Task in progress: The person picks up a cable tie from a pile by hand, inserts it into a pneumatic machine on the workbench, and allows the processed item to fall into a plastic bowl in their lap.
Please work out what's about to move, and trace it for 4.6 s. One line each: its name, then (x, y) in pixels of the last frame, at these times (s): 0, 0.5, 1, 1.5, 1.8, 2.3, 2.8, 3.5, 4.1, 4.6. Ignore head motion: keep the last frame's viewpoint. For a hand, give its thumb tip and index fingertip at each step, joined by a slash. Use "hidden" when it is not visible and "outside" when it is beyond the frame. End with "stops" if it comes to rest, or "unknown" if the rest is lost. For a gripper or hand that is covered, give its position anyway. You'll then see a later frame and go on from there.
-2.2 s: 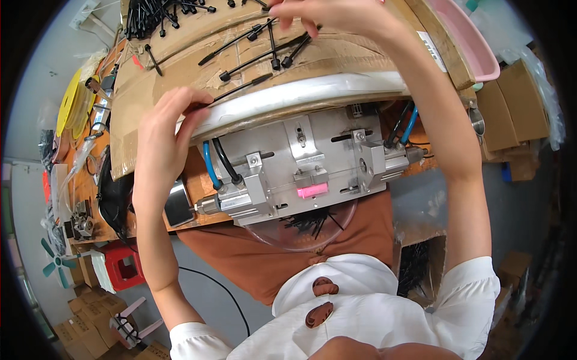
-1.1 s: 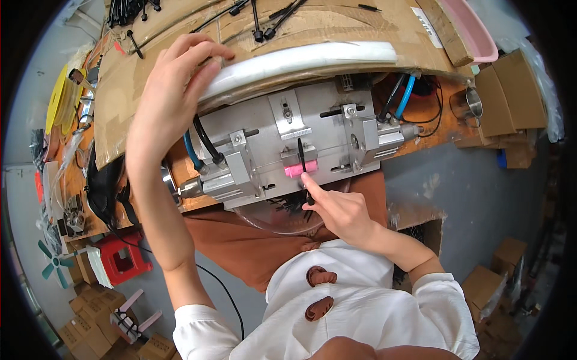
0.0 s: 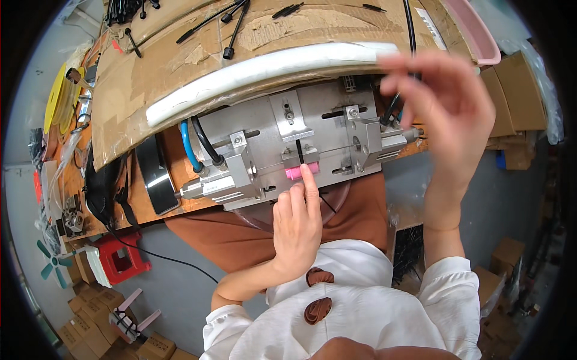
black cable tie: (236, 31) (245, 17) (244, 21) stops
black cable tie: (411, 31) (304, 163) (306, 166) (306, 166) (306, 166) (306, 166) (306, 166) (306, 166) hidden hidden
black cable tie: (234, 10) (234, 10) (245, 7) (292, 10) (353, 3) outside (417, 9) hidden hidden hidden
left hand: (310, 200)/(306, 165) (233, 50)/(242, 39) (239, 59)/(245, 50) (236, 64)/(242, 55) (234, 65)/(241, 54) (233, 66)/(240, 56) (234, 66)/(241, 56) (226, 68)/(232, 60) (234, 66)/(241, 56) (234, 69)/(241, 59)
right hand: (404, 81)/(403, 65) (312, 204)/(305, 172) outside (325, 9)/(324, 1) (375, 11)/(380, 8) (436, 5)/(436, 0) (433, 22)/(433, 13) (468, 35)/(468, 21) (476, 19)/(482, 18) (434, 12)/(439, 12)

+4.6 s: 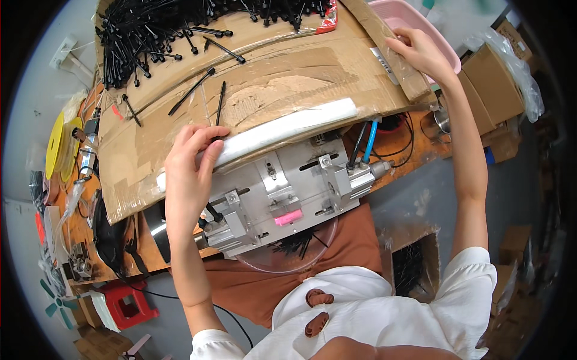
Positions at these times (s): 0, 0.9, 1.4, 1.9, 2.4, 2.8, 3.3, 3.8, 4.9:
black cable tie: (221, 104) (178, 139) (179, 110) (202, 177) (285, 201) (284, 204) hidden hidden hidden
black cable tie: hidden hidden (204, 86) (204, 86) (204, 86) (204, 86) (191, 91) (286, 203) hidden
black cable tie: hidden hidden hidden hidden hidden (342, 132) (285, 209) hidden hidden
left hand: (218, 142)/(223, 133) (192, 179)/(191, 168) (186, 150)/(184, 138) (227, 220)/(207, 190) (299, 242)/(293, 212) (289, 244)/(288, 210) (201, 126)/(203, 106) (294, 251)/(293, 217) (180, 115)/(194, 98)
right hand: (386, 43)/(392, 40) (172, 57)/(185, 35) (264, 74)/(252, 56) (259, 62)/(259, 56) (318, 47)/(305, 23) (335, 204)/(336, 183) (299, 248)/(290, 219) (286, 59)/(282, 43) (306, 242)/(292, 214)

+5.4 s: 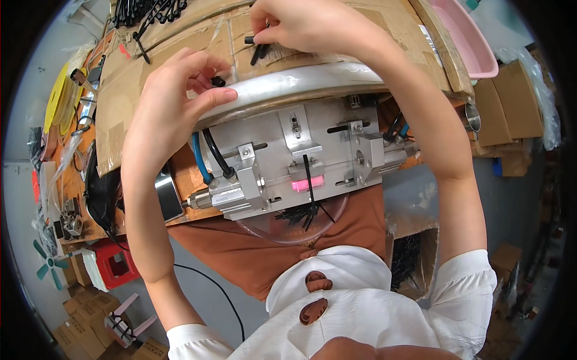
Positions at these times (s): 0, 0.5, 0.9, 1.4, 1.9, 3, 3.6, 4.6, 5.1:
black cable tie: (217, 81) (205, 62) (305, 164) (306, 160) hidden hidden hidden hidden hidden
black cable tie: (263, 40) (263, 40) (263, 40) (263, 40) (240, 35) (204, 69) (304, 166) hidden hidden
black cable tie: hidden hidden hidden hidden hidden (380, 10) (423, 70) hidden hidden
black cable tie: hidden hidden hidden hidden hidden (296, 32) (296, 32) (299, 174) (306, 170)
black cable tie: hidden hidden hidden (321, 19) (321, 19) (321, 19) (321, 19) (314, 47) (313, 124)
short black plastic scrap: (331, 37) (331, 37) (331, 37) (325, 33) (451, 28) hidden hidden hidden hidden
left hand: (234, 96)/(223, 78) (223, 106)/(218, 94) (304, 219)/(308, 182) (303, 204)/(313, 162) (217, 36)/(235, 18) (222, 127)/(216, 109) (308, 213)/(311, 177) (302, 220)/(304, 190) (305, 220)/(305, 186)
right hand: (264, 32)/(265, 24) (363, 35)/(365, 35) (412, 49)/(404, 32) (329, 33)/(343, 28) (453, 21)/(455, 18) (377, 0)/outside (416, 127)/(420, 94) (356, 50)/(348, 28) (348, 200)/(349, 180)

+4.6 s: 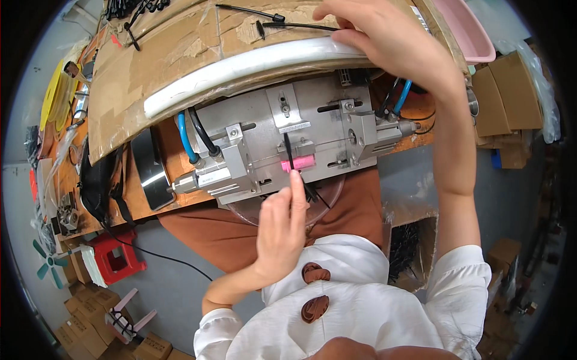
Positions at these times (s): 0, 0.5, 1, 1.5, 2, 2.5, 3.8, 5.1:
black cable tie: (251, 11) (251, 11) (251, 11) (242, 10) outside (422, 39) (296, 166) hidden
black cable tie: (300, 25) (301, 102) (301, 160) (299, 163) (299, 163) hidden hidden hidden
black cable tie: (133, 36) (133, 36) (133, 36) (129, 41) (188, 36) (293, 150) hidden hidden
left hand: (293, 204)/(294, 171) (297, 205)/(295, 167) (281, 212)/(271, 175) (128, 64)/(136, 38) (166, 59)/(164, 55) (302, 200)/(298, 166) (289, 231)/(287, 203) (328, 225)/(329, 215)
right hand: (343, 28)/(335, 7) (340, 181)/(339, 158) (308, 201)/(301, 166) (281, 16)/(274, 3) (366, 21)/(362, 14) (428, 66)/(420, 53) (317, 120)/(324, 89) outside/(159, 4)

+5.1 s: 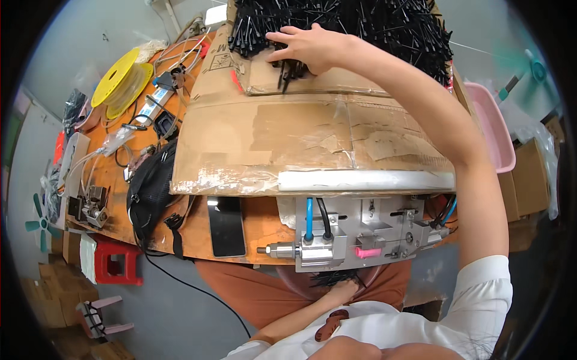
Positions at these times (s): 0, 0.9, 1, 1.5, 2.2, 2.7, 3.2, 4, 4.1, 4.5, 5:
black cable tie: hidden (344, 144) (344, 144) (316, 128) (324, 136) stops
black cable tie: hidden hidden (398, 113) (394, 111) (422, 96) hidden hidden (419, 144) (419, 144) (419, 144) (404, 191)
black cable tie: hidden hidden hidden hidden hidden hidden hidden (385, 275) (384, 272) (366, 251) (363, 238)
bunch of black cable ties: (290, 68) (373, 130) stops
left hand: (350, 299)/(352, 290) (349, 287)/(366, 273) (347, 222)/(368, 206) (310, 133)/(313, 122) (318, 142)/(320, 132) (303, 158)/(307, 145) (326, 284)/(328, 281) (374, 289)/(386, 277) (372, 290)/(381, 279) (360, 286)/(360, 265) (353, 279)/(369, 252)
right hand: (318, 64)/(272, 58) (398, 125)/(378, 112) (400, 111)/(384, 99) (409, 116)/(414, 110) (433, 114)/(431, 102) (437, 126)/(435, 125) (433, 132)/(432, 130) (386, 286)/(381, 284) (381, 283)/(385, 281) (405, 215)/(413, 208) (456, 138)/(450, 133)

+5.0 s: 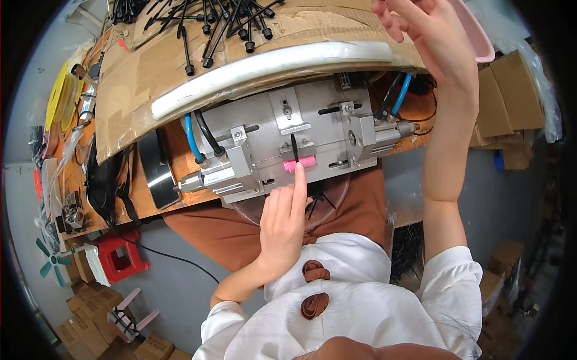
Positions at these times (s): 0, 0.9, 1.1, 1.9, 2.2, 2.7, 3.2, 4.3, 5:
black cable tie: (186, 49) (186, 49) (185, 52) (298, 151) hidden hidden hidden hidden hidden
black cable tie: (303, 75) (307, 165) (299, 163) hidden hidden hidden hidden hidden hidden
black cable tie: (296, 150) (302, 165) hidden hidden hidden hidden hidden hidden hidden
black cable tie: (216, 40) (216, 40) (216, 40) (216, 40) (215, 45) (214, 41) (184, 65) hidden hidden
black cable tie: hidden hidden hidden (371, 11) (313, 164) (300, 156) hidden hidden hidden
black cable tie: hidden hidden hidden hidden hidden hidden (251, 4) (298, 162) hidden
black cable tie: hidden hidden hidden hidden hidden hidden (246, 40) (228, 44) (196, 65)
left hand: (302, 203)/(301, 166) (201, 76)/(192, 53) (193, 78)/(192, 68) (298, 204)/(303, 163) (218, 68)/(220, 50) (204, 65)/(207, 57) (184, 127)/(180, 74) (231, 48)/(232, 35) (169, 101)/(174, 87)
right hand: outside (313, 202)/(310, 168) (307, 202)/(300, 168) (369, 44)/(363, 27) (318, 200)/(318, 167) (310, 201)/(301, 169) (249, 0)/outside (313, 201)/(306, 172) outside

